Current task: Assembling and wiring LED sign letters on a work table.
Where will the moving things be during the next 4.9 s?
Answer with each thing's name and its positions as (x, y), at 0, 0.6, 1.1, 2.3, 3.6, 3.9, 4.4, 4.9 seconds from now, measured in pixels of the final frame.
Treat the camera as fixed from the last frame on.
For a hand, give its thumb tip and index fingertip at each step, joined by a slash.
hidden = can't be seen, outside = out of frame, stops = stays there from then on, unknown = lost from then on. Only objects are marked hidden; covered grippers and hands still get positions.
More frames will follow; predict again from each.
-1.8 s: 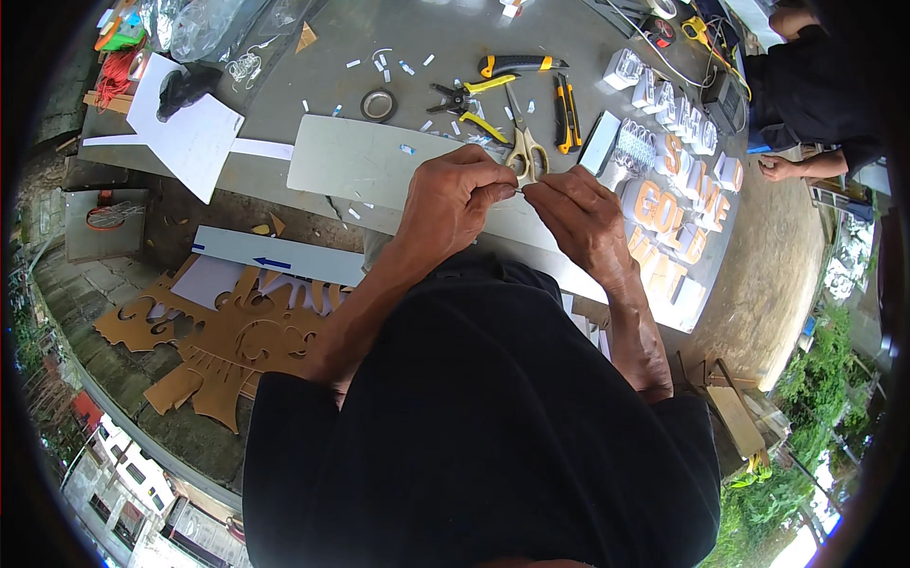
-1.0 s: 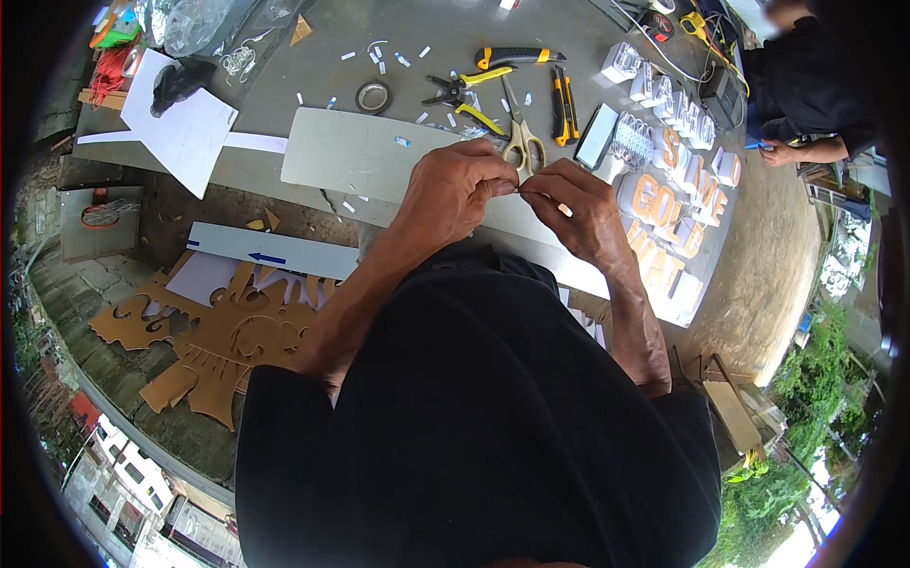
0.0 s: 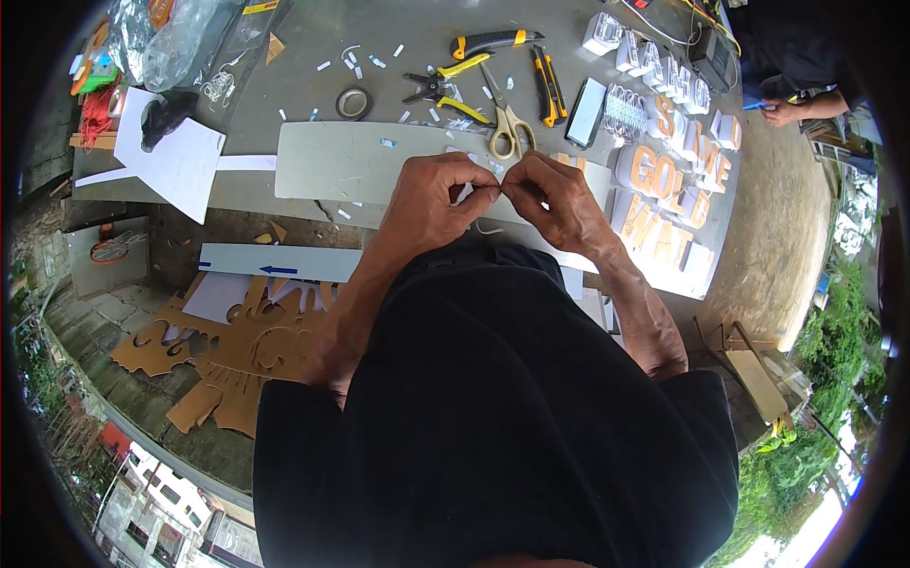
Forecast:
thin white wire: (481, 224) (477, 224) (473, 229) (468, 233) (471, 236) (474, 236) (470, 239) (465, 238)
left hand: (494, 195)/(492, 187) (481, 200)/(484, 194) (480, 210)/(483, 206) (485, 207)/(484, 201) (488, 210)/(488, 205) (488, 208)/(488, 203) (486, 216)/(486, 209) (482, 207)/(481, 204)
right hand: (513, 191)/(515, 185) (512, 194)/(511, 182) (512, 222)/(501, 201) (520, 217)/(503, 196) (507, 217)/(506, 201) (511, 203)/(506, 202) (509, 224)/(503, 206) (503, 212)/(504, 200)

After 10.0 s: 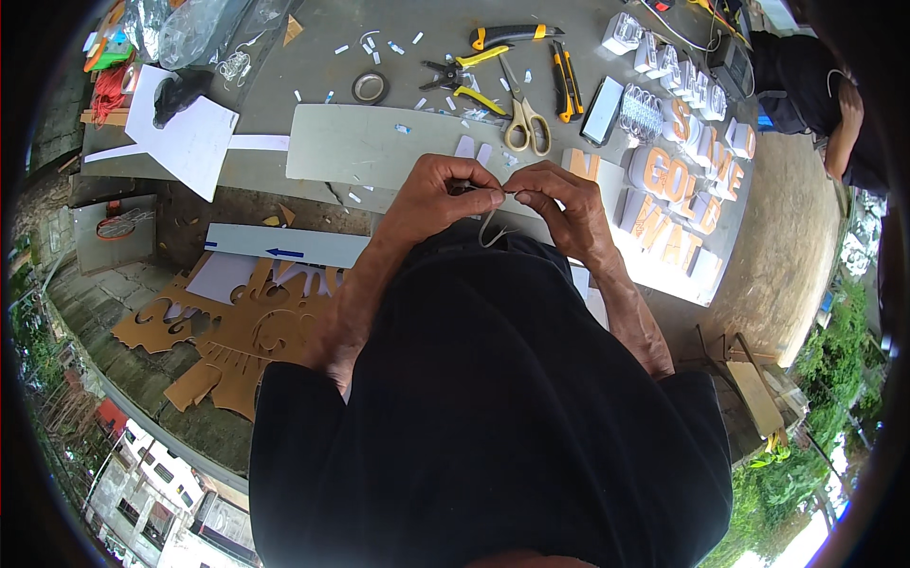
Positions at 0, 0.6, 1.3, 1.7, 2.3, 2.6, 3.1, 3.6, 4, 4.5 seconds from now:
thin white wire: (485, 224) (489, 226) (489, 227) (499, 223) (500, 209) (491, 202) (477, 205) (472, 196) (462, 194) (436, 158)
left hand: (497, 198)/(499, 193) (500, 201)/(502, 198) (499, 205)/(500, 200) (498, 199)/(501, 192) (488, 182)/(493, 179) (481, 177)/(489, 177) (479, 172)/(490, 171) (479, 185)/(477, 186) (469, 182)/(465, 177) outside/(435, 522)
right hand: (520, 194)/(513, 185) (514, 203)/(512, 191) (516, 204)/(512, 197) (519, 197)/(515, 188) (503, 195)/(501, 176) (500, 196)/(493, 170) (499, 182)/(498, 167) (495, 190)/(491, 181) (486, 186)/(487, 181) (478, 144)/(477, 136)

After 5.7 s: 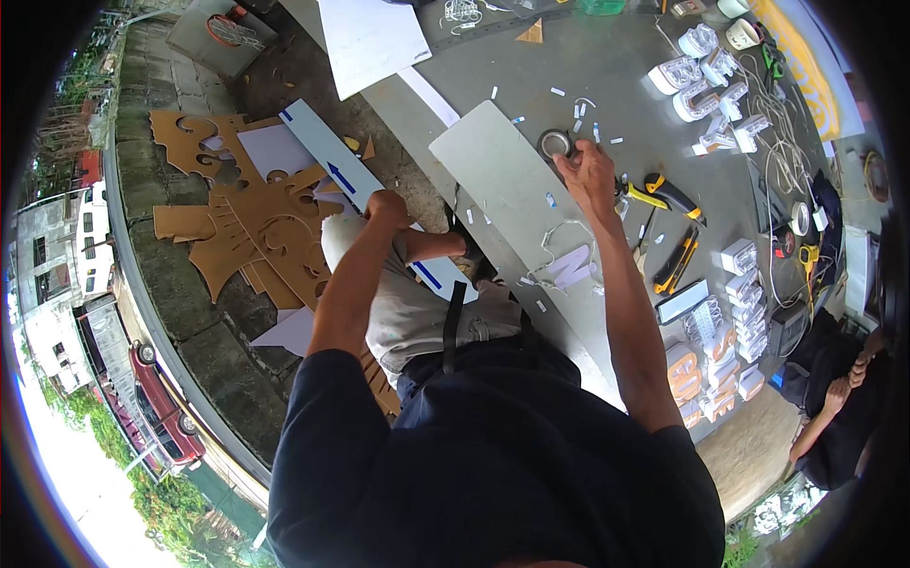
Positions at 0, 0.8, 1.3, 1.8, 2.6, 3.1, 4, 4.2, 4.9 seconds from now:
black electrical tape roll: (556, 145) (501, 156) (516, 159) (547, 169) (579, 235) (614, 265) (615, 279) (599, 281) (606, 314)
left hand: (409, 222)/(386, 213) (512, 179)/(482, 142) (535, 174)/(482, 121) (535, 128)/(549, 147) (557, 185)/(559, 225) (573, 226)/(579, 213) (578, 273)/(580, 263) (569, 267)/(566, 259) (549, 291)/(547, 287)
right hand: (556, 153)/(575, 145) (577, 194)/(583, 182) (560, 245)/(568, 230) (578, 239)/(589, 219) (570, 281)/(579, 255) (604, 264)/(614, 263) (600, 286)/(611, 282) (584, 297)/(596, 292) (604, 310)/(614, 309)

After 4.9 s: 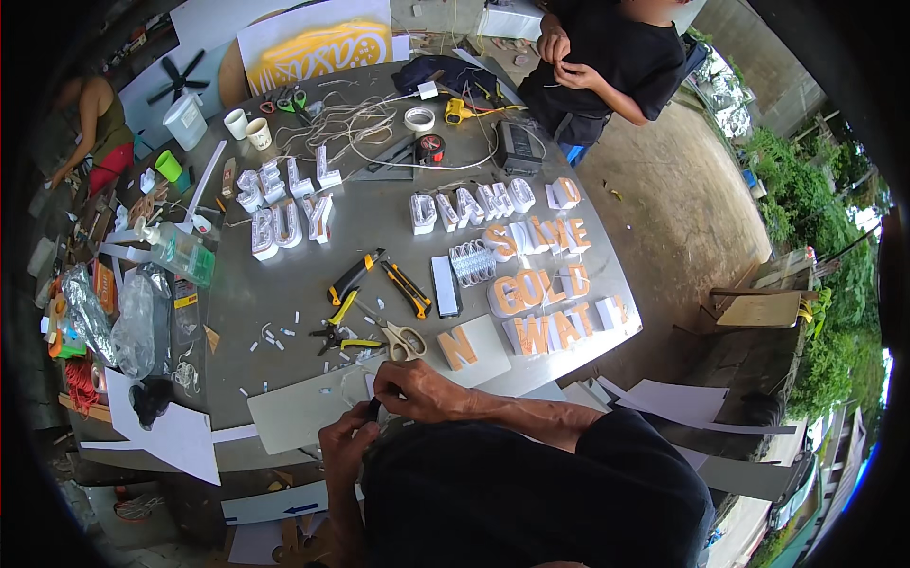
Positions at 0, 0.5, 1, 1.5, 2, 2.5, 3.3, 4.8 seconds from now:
black electrical tape roll: (371, 412) (385, 429) (395, 439) (397, 435) (393, 429) (381, 432) (367, 443) (383, 448)
beige-handled scissors: (394, 334) (394, 334) (394, 334) (394, 334) (394, 334) (395, 333) (399, 308) (453, 407)
left hand: (373, 430)/(374, 428) (396, 439)/(390, 416) (405, 440)/(386, 406) (411, 442)/(397, 398) (408, 438)/(400, 394) (395, 440)/(378, 390) (374, 442)/(348, 391) (410, 454)/(373, 376)
right hand: (385, 401)/(386, 393) (392, 382)/(391, 378) (391, 391)/(395, 388) (389, 386)/(394, 382) (392, 361)/(396, 363) (403, 343)/(409, 327) (402, 323)/(397, 306) (486, 421)/(454, 406)

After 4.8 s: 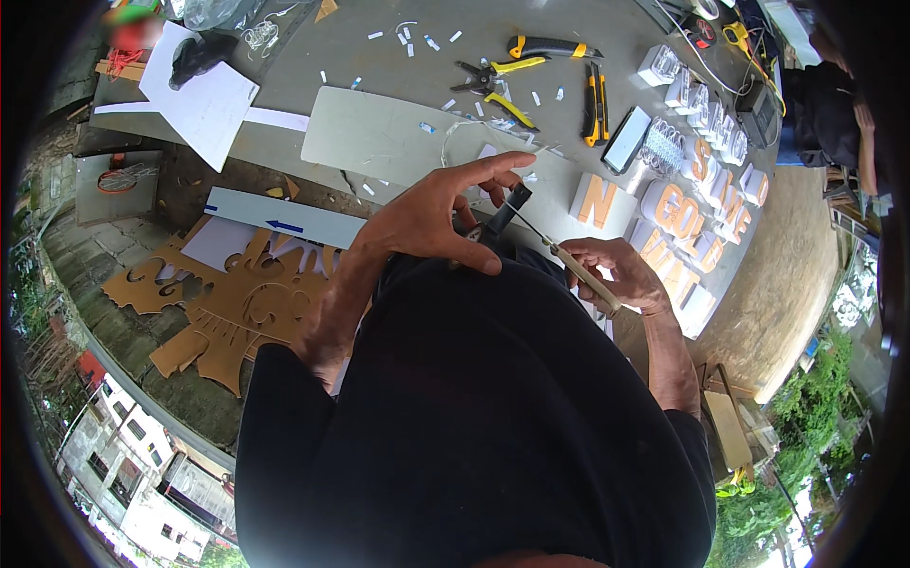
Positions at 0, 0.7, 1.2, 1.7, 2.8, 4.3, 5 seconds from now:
thin white wire: (448, 136) (448, 136) (448, 136) (448, 136) (448, 136) (466, 186) (473, 196)
black electrical tape roll: (472, 241) (472, 244) (466, 243) (406, 116) stops
beige-handled scissors: (563, 256) (561, 256) (562, 255) (580, 122) (546, 89) stops
small piece of black tape: hidden (519, 199) (525, 187) (387, 48) (466, 119) (524, 178) (502, 167)
left hand: (498, 274)/(527, 155) (496, 276)/(524, 158) (490, 274)/(519, 153) (426, 122)/(396, 44) (425, 130)/(453, 100) (462, 134)/(461, 128) (483, 178)/(485, 168)
right hand: (575, 295)/(557, 252) (566, 288)/(549, 247) (568, 302)/(553, 247) (572, 147)/(586, 123) (486, 133)/(482, 123) (536, 181)/(528, 179) (518, 171)/(510, 168)

